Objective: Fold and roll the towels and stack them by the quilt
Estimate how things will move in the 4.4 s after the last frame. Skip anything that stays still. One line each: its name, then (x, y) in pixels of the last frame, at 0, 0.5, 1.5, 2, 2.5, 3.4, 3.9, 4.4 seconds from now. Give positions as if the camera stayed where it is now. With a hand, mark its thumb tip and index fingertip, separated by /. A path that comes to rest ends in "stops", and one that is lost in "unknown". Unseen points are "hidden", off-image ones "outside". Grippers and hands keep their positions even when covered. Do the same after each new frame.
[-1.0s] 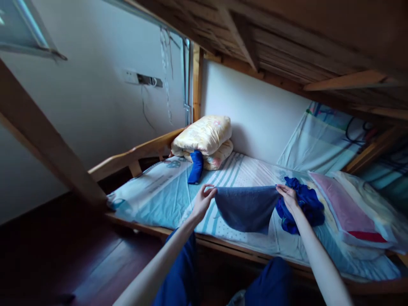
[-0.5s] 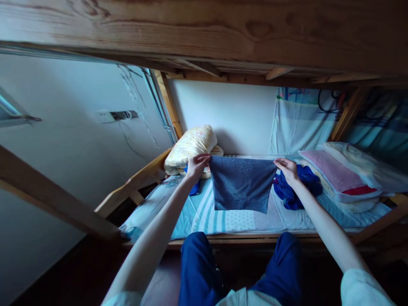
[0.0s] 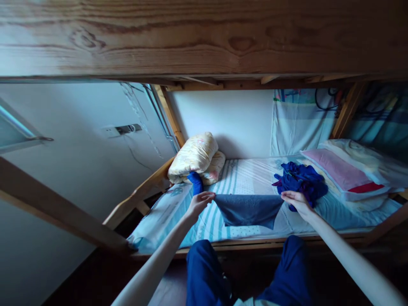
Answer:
small gray-blue towel: (248, 210) (251, 237) (247, 211) stops
left hand: (216, 193)/(214, 194) (221, 198)/(220, 199) (232, 228)/(230, 229) (229, 229)/(227, 233) (233, 227)/(232, 228) (232, 198)/(232, 200) (230, 196)/(231, 196) (230, 194)/(230, 194)
right hand: (280, 196)/(280, 194) (275, 199)/(275, 195) (265, 227)/(266, 226) (270, 228)/(270, 229) (268, 224)/(267, 225) (259, 202)/(259, 201) (260, 195)/(259, 194) (261, 192)/(261, 190)

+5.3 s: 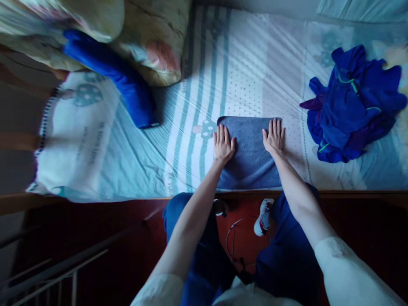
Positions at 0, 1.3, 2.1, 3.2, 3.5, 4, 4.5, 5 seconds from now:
small gray-blue towel: (249, 152) (253, 156) (250, 161) (251, 162) (251, 157) stops
left hand: (235, 137)/(226, 124) (220, 180)/(221, 183) (215, 187)/(215, 188) (221, 184)/(218, 183) (220, 177)/(215, 177) (216, 173)/(218, 177) (217, 171)/(218, 175) (218, 174)/(218, 168)
right hand: (263, 129)/(269, 119) (284, 181)/(285, 182) unknown

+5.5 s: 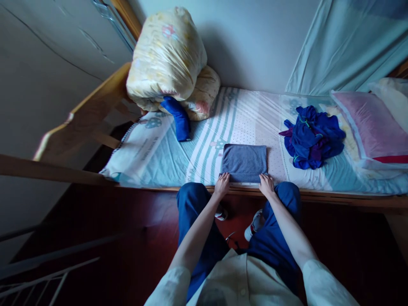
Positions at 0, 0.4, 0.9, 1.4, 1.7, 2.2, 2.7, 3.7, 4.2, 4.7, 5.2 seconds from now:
small gray-blue towel: (244, 163) (244, 163) (244, 167) (244, 170) (244, 167) (244, 170) (244, 170) (243, 168) (244, 171) (244, 176) (244, 173)
left hand: (226, 182)/(231, 174) (224, 179)/(230, 173) (223, 185)/(229, 179) (221, 188)/(227, 182) (222, 179)/(223, 175) (220, 176)/(220, 176) (221, 177)/(221, 177) (224, 182)/(230, 173) (223, 184)/(230, 177) (221, 190)/(229, 181) (221, 177)/(221, 177)
right hand: (260, 182)/(257, 174) (262, 179)/(258, 175) (264, 182)/(261, 182) (264, 185)/(260, 181) (262, 176)/(262, 174) (263, 177)/(264, 178) (264, 178)/(264, 179) (263, 179)/(259, 173) (263, 182)/(259, 178) (266, 187)/(260, 183) (263, 178)/(265, 178)

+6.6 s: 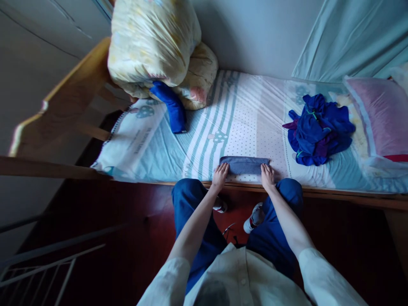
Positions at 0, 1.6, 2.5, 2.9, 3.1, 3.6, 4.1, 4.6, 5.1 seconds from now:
small gray-blue towel: (244, 166) (244, 170) (245, 163) (227, 149) (207, 142) (164, 113) (171, 112) stops
left hand: (223, 173)/(230, 163) (221, 167)/(220, 165) (229, 155)/(225, 156) (216, 143)/(211, 133) (201, 148)/(193, 136) (178, 130)/(168, 125) (176, 127)/(167, 122) (178, 130)/(165, 123) (182, 176)/(184, 171)

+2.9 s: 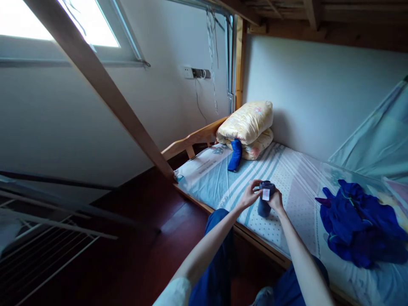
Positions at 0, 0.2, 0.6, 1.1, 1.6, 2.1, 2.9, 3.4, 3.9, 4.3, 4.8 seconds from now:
small gray-blue towel: (265, 199) (253, 187) (234, 159) stops
blue towel with green trim: (357, 223) (357, 223) (357, 223) (357, 223) (357, 223) (357, 223) (357, 223) (352, 223) (330, 237) (293, 274) (297, 292)
left hand: (264, 191)/(262, 183) (250, 190)/(247, 180) (236, 171)/(232, 166) (234, 168)/(230, 163) (234, 171)/(228, 163) (223, 206)/(224, 203) (210, 244)/(216, 225) unknown
right hand: (260, 193)/(263, 188) (246, 180)/(250, 179) (224, 151)/(230, 151) unknown

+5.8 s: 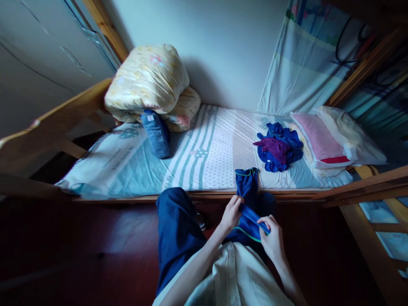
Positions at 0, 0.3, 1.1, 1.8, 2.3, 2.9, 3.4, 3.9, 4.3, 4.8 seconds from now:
blue towel with green trim: (249, 211) (249, 213) (250, 203) (231, 213) (220, 207) (218, 211) (218, 146) (221, 158) (218, 166) (220, 168)
left hand: (236, 212)/(244, 204) (209, 198)/(216, 192) (164, 190)/(166, 190) (119, 197)/(138, 194) unknown
right hand: (262, 227)/(256, 225) (278, 218)/(274, 213) (317, 206)/(308, 200) (316, 217)/(315, 219) (317, 208)/(308, 205) (294, 183)/(291, 185) (282, 141)/(277, 139) (259, 165)/(259, 164) (259, 182)/(257, 179) (262, 187)/(258, 185)

